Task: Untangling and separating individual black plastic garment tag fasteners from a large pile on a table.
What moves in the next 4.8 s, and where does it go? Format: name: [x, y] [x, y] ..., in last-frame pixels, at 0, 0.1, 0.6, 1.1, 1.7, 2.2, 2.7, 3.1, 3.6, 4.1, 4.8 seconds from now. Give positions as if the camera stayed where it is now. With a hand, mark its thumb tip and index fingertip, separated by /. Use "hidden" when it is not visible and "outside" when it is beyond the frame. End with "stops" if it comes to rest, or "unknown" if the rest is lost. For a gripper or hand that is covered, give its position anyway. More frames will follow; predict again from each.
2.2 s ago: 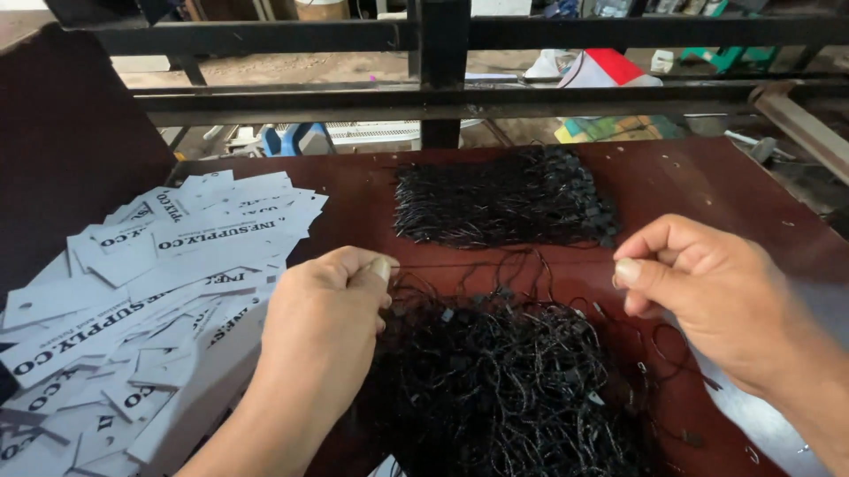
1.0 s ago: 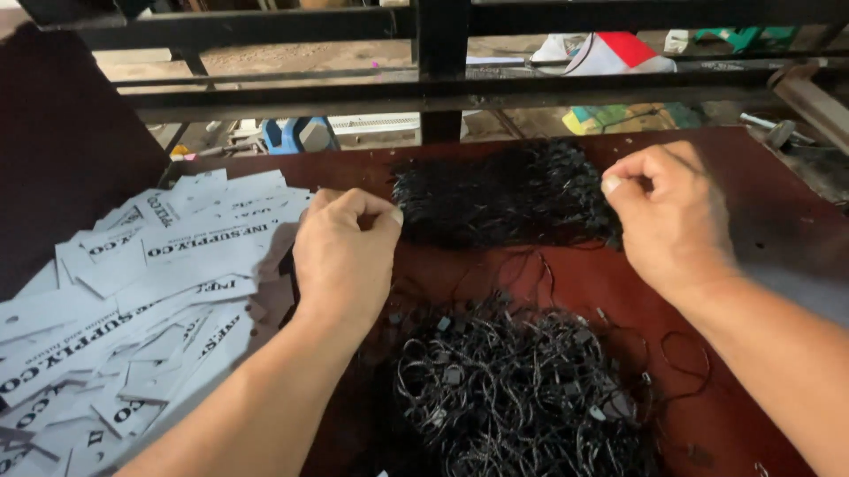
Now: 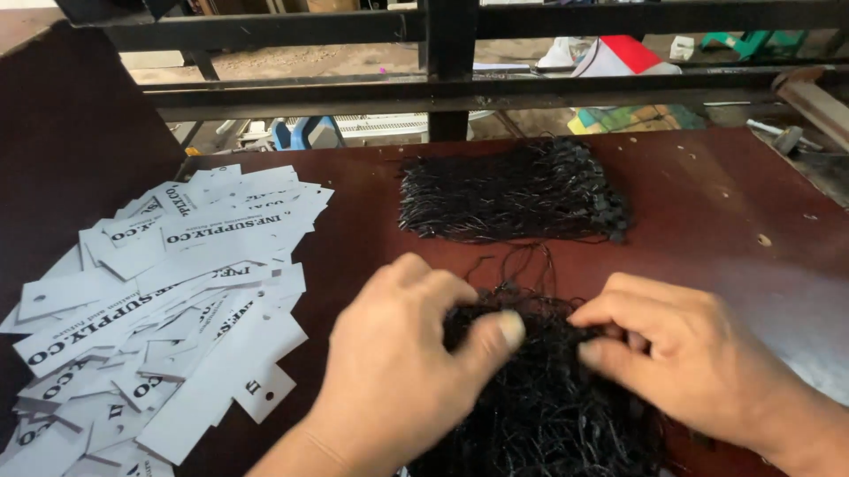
black string tag fastener: hidden hidden hidden [590, 296] [611, 291] [595, 296] [611, 293] [609, 297] [581, 273] [603, 268] [593, 252]
left hand: [514, 321]/[471, 306] [503, 340]/[471, 311] [488, 325]/[466, 310] [486, 324]/[464, 310] [483, 324]/[461, 310] [482, 324]/[463, 310] [484, 327]/[463, 312] [518, 300]/[458, 273] [546, 306]/[531, 332] [581, 306]/[574, 337] [513, 280]/[506, 300]
right hand: [583, 353]/[574, 334] [583, 336]/[586, 329] [606, 316]/[582, 302] [629, 300]/[612, 296] [628, 296]/[626, 298] [618, 300]/[609, 296] [636, 294]/[610, 276] [622, 285]/[614, 282] [630, 252]/[610, 251] [661, 235]/[660, 213] [683, 229]/[681, 229]

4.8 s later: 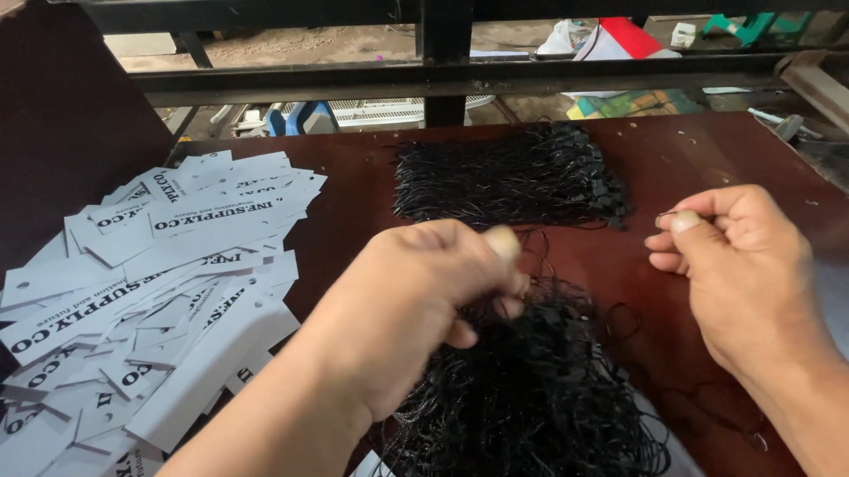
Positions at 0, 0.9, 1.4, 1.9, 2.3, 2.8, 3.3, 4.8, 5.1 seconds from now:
black string tag fastener: [590, 236] [506, 183] [504, 176] hidden hidden hidden hidden hidden hidden
black string tag fastener: hidden hidden hidden [580, 313] [589, 291] [592, 283] [580, 237] hidden hidden
left hand: [508, 264]/[501, 284] [388, 187]/[392, 200] [376, 191]/[394, 195] [505, 322]/[475, 304] [496, 316]/[471, 304] [539, 294]/[497, 229] [512, 270]/[512, 299] [500, 222]/[499, 256] [416, 291]/[423, 294]
right hand: [682, 213]/[680, 213] [627, 167]/[618, 171] [624, 158]/[612, 151] [584, 315]/[591, 322] [599, 301]/[592, 275] [603, 275]/[601, 278] [657, 205]/[660, 205] [533, 332]/[497, 253] [578, 312]/[567, 308]

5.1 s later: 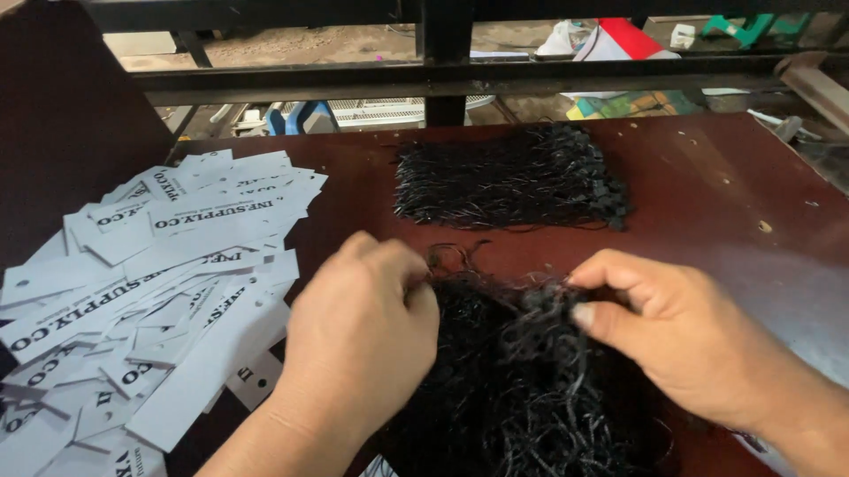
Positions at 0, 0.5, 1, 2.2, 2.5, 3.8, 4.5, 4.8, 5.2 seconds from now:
black string tag fastener: hidden hidden hidden [546, 275] [563, 244] [589, 269] [537, 216] [515, 211] [512, 215]
left hand: [418, 290]/[425, 293] [400, 300]/[387, 317] [476, 275]/[479, 274] [528, 307]/[495, 302] [488, 285]/[493, 310] [529, 311]/[477, 313] [415, 223]/[430, 244] [397, 206]/[406, 223] [403, 210]/[406, 228]
right hand: [580, 311]/[570, 307] [612, 283]/[585, 273] [518, 279]/[493, 239] [548, 277]/[568, 283] [643, 194]/[642, 171] [633, 253]/[632, 262] [664, 201]/[662, 195] [630, 201]/[622, 211] [620, 195]/[613, 196]

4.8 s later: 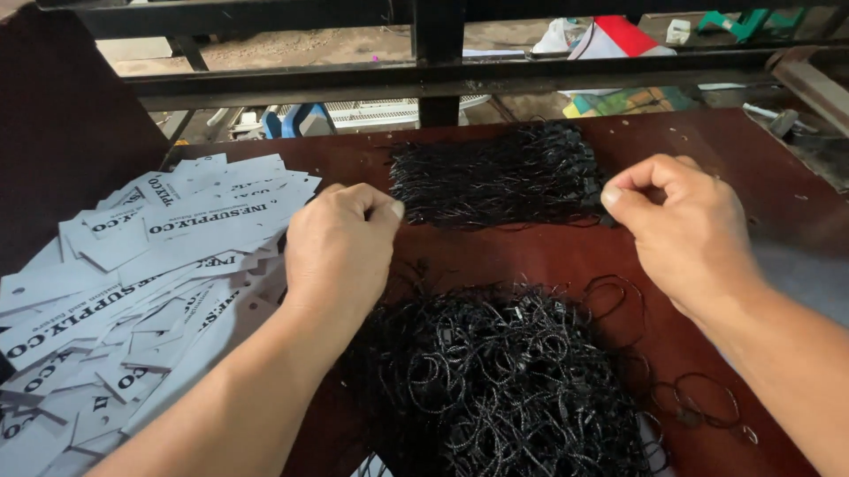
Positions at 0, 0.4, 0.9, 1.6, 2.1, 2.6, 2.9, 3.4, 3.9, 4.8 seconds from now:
black string tag fastener: hidden hidden hidden [440, 247] [444, 252] [450, 258] [455, 254] [500, 232] [522, 254] [531, 249]
left hand: [387, 205]/[397, 222] [395, 209]/[398, 227] [366, 212]/[383, 215] [413, 261]/[406, 250] [444, 262]/[427, 287] [443, 263]/[427, 285] [446, 256]/[433, 271] [475, 237]/[480, 240] [528, 239]/[524, 275] [529, 221]/[509, 233]
right hand: [619, 197]/[611, 206] [610, 190]/[603, 192] [644, 173]/[637, 169] [647, 176]/[640, 175] [645, 177]/[636, 177] [645, 180]/[635, 180] [642, 181]/[632, 180] [510, 270]/[496, 231] [514, 271]/[521, 255] [534, 265]/[530, 277]

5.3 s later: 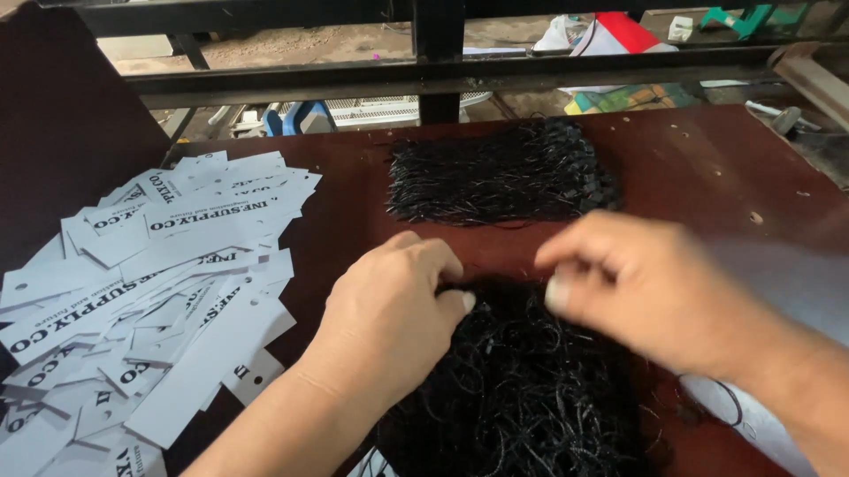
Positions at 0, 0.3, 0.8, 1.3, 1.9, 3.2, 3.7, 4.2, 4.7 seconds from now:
black string tag fastener: hidden hidden hidden [486, 236] [527, 251] [519, 231] [492, 217] [513, 238] [536, 247]
left hand: [467, 297]/[455, 287] [420, 281]/[425, 284] [408, 309]/[397, 308] [473, 236]/[469, 250] [438, 275]/[436, 251] [496, 201]/[507, 226] [469, 213]/[483, 193] [504, 235]/[501, 233] [546, 268]/[543, 232]
right hand: [553, 295]/[537, 265] [557, 299]/[560, 303] [578, 270]/[572, 277] [508, 273]/[497, 243] [554, 222]/[550, 243] [537, 236]/[534, 249] [559, 207]/[539, 175] [511, 247]/[516, 263] [546, 227]/[531, 220]

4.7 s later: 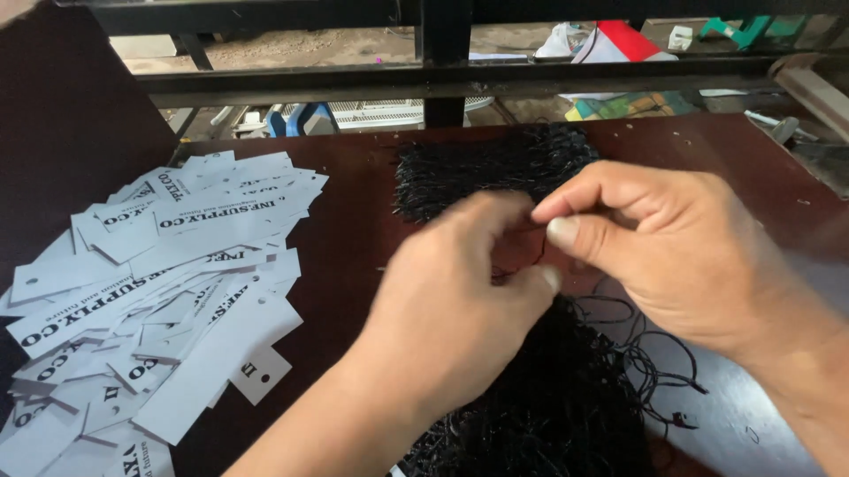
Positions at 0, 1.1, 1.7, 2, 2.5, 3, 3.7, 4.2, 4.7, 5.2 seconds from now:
black string tag fastener: [541, 249] [563, 226] [517, 209] [508, 211] [507, 215] [507, 223] hidden hidden hidden hidden
black string tag fastener: hidden hidden hidden hidden hidden hidden [437, 273] [436, 264] [449, 266] [490, 231]
left hand: [553, 269]/[549, 234] [541, 247]/[551, 268] [411, 215]/[402, 235] [397, 207]/[400, 223] [407, 208]/[404, 221] [401, 231]/[414, 237] [418, 265]/[391, 285] [434, 270]/[434, 262] [434, 276]/[425, 283] [476, 235]/[501, 233]
right hand: [551, 230]/[536, 222] [588, 207]/[581, 188] [626, 194]/[622, 200] [620, 196]/[615, 202] [611, 198]/[608, 206] [643, 201]/[642, 193] [609, 238]/[604, 250] [612, 234]/[604, 249] [613, 234]/[605, 248] [603, 232]/[597, 226]

